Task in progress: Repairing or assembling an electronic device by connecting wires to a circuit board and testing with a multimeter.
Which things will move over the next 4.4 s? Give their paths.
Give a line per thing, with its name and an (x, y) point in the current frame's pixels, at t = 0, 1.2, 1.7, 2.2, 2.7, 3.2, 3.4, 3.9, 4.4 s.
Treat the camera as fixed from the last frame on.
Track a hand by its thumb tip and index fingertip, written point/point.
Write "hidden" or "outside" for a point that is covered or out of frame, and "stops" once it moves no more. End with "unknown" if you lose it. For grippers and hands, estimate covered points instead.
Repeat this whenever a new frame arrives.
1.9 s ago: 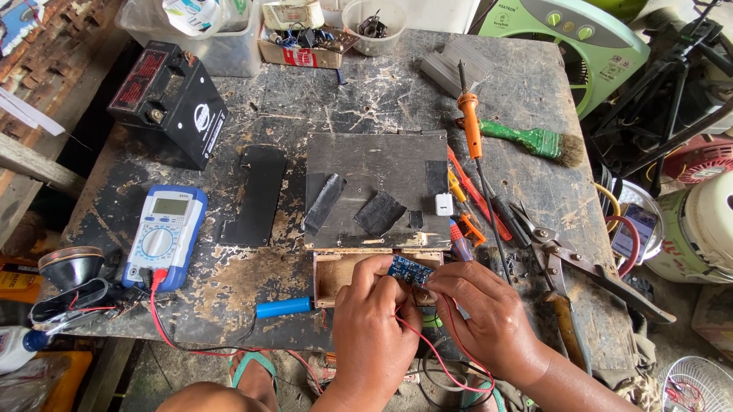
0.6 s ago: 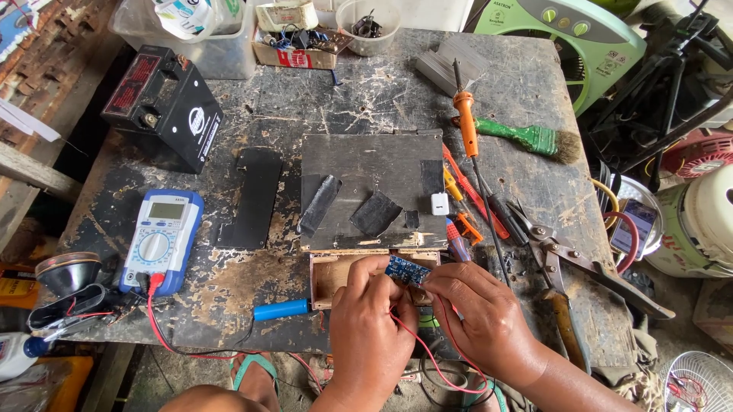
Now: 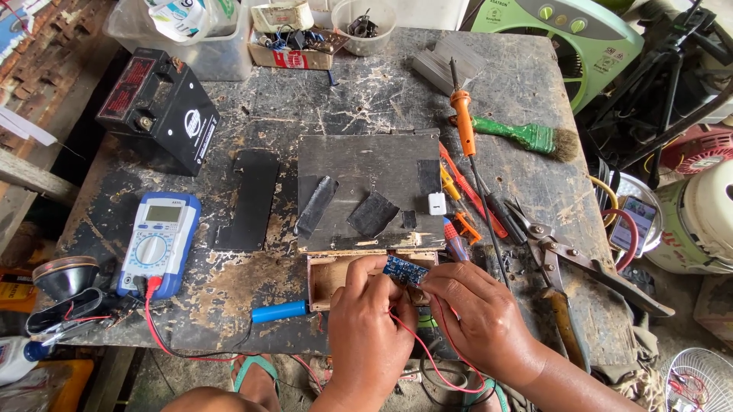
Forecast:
long red wire lead: (452, 387) (457, 372) (455, 375) stops

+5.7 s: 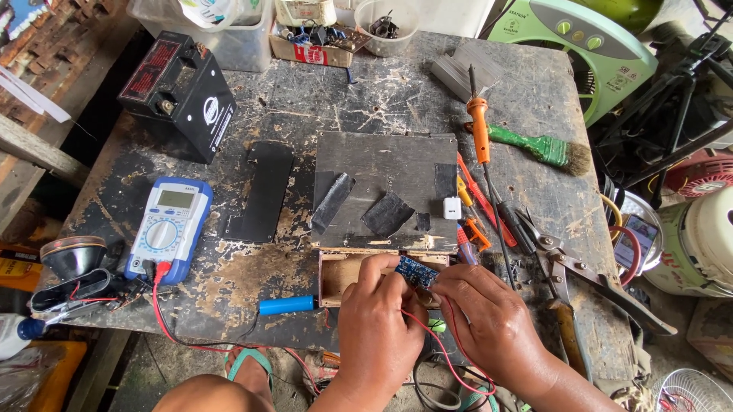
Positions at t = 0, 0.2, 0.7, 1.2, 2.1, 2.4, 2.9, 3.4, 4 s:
blue circuit board: (417, 272) (418, 273) (417, 273) (417, 272) (417, 273) (417, 273) (418, 277) (434, 284) (434, 295)
long red wire lead: (465, 385) (465, 384) (464, 385) (463, 382) (462, 385) (461, 385) (457, 404) outside outside
left hand: (410, 299)/(403, 302) (409, 298)/(403, 303) (411, 297)/(403, 301) (410, 298)/(403, 301) (411, 296)/(403, 302) (410, 294)/(403, 302) (400, 306)/(395, 311) (382, 342)/(380, 348) outside
right hand: (442, 294)/(433, 285) (443, 294)/(433, 285) (442, 293)/(433, 286) (443, 293)/(433, 286) (444, 294)/(433, 286) (444, 294)/(433, 286) (452, 294)/(445, 286) (481, 315)/(478, 310) outside

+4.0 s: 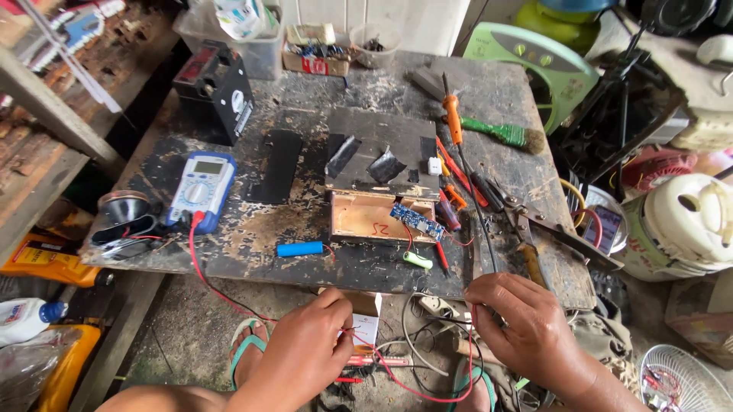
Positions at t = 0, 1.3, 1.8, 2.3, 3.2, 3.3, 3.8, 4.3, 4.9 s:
blue circuit board: (418, 222) (418, 222) (418, 222) (418, 222) (418, 222) (418, 222) (418, 222) (418, 222) (427, 184)
long red wire lead: (429, 397) hidden hidden hidden hidden hidden hidden hidden (393, 275)

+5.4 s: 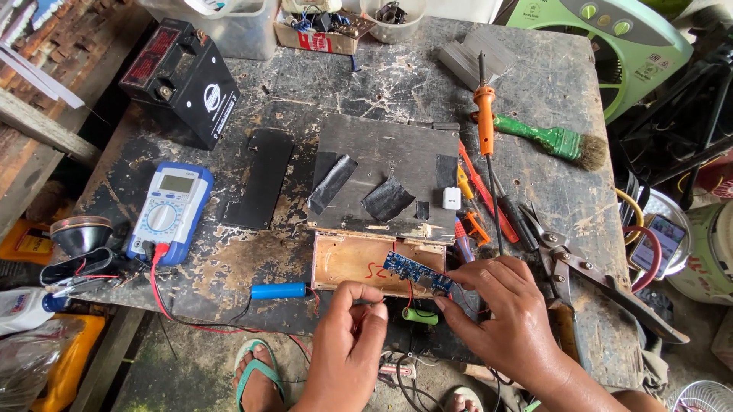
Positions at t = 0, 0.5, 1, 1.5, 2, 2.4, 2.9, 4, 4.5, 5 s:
long red wire lead: (364, 303) (388, 310) (383, 300) stops
left hand: (382, 306)/(383, 302) (409, 304)/(407, 276) (410, 297)/(404, 296) (409, 298)/(410, 295) (398, 295)/(405, 292) (397, 296)/(401, 293) (395, 297)/(400, 296) (398, 298)/(402, 290) (400, 289)/(402, 295) (403, 295)/(403, 287)
right hand: (438, 298)/(449, 278) (438, 298)/(449, 282) (426, 312)/(439, 292) (440, 293)/(438, 286) (446, 286)/(441, 281) (449, 279)/(443, 272) (452, 276)/(446, 267) (451, 276)/(444, 270) (447, 281)/(438, 270) (447, 280)/(436, 268)

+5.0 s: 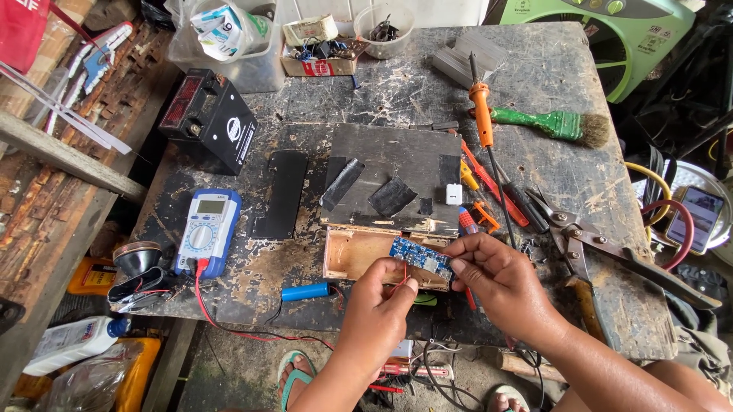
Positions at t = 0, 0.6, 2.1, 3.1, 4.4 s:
blue circuit board: (421, 257) (420, 255) (423, 251) (404, 263) (403, 266)
left hand: (414, 281)/(415, 275) (390, 278)/(375, 242) (408, 265)/(398, 229) (400, 274)/(394, 286) (401, 279)/(390, 293)
right hand: (455, 264)/(444, 255) (456, 263)/(447, 259) (445, 269)/(432, 259) (420, 297)/(415, 278) (415, 309)/(414, 283)

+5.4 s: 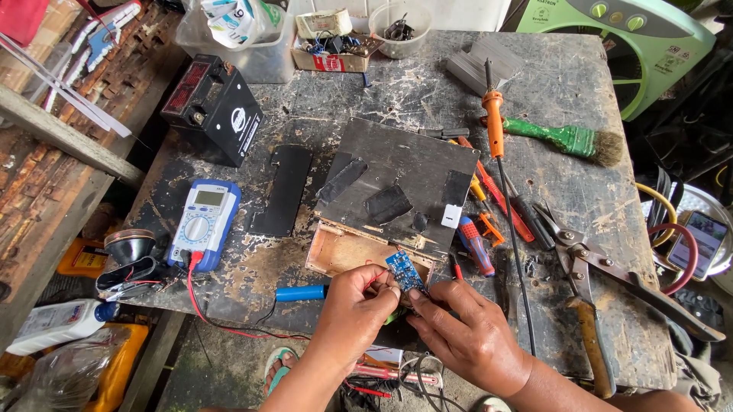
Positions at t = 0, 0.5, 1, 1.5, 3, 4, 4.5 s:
left hand: (398, 290)/(387, 302) (405, 285)/(387, 301) (405, 287)/(387, 303) (403, 287)/(393, 302) (406, 288)/(403, 298) stops
right hand: (413, 320)/(413, 297) (413, 323)/(411, 299) (412, 321)/(414, 300) (415, 317)/(424, 293) (427, 308)/(424, 273) (429, 302)/(428, 272) (434, 299)/(432, 267)

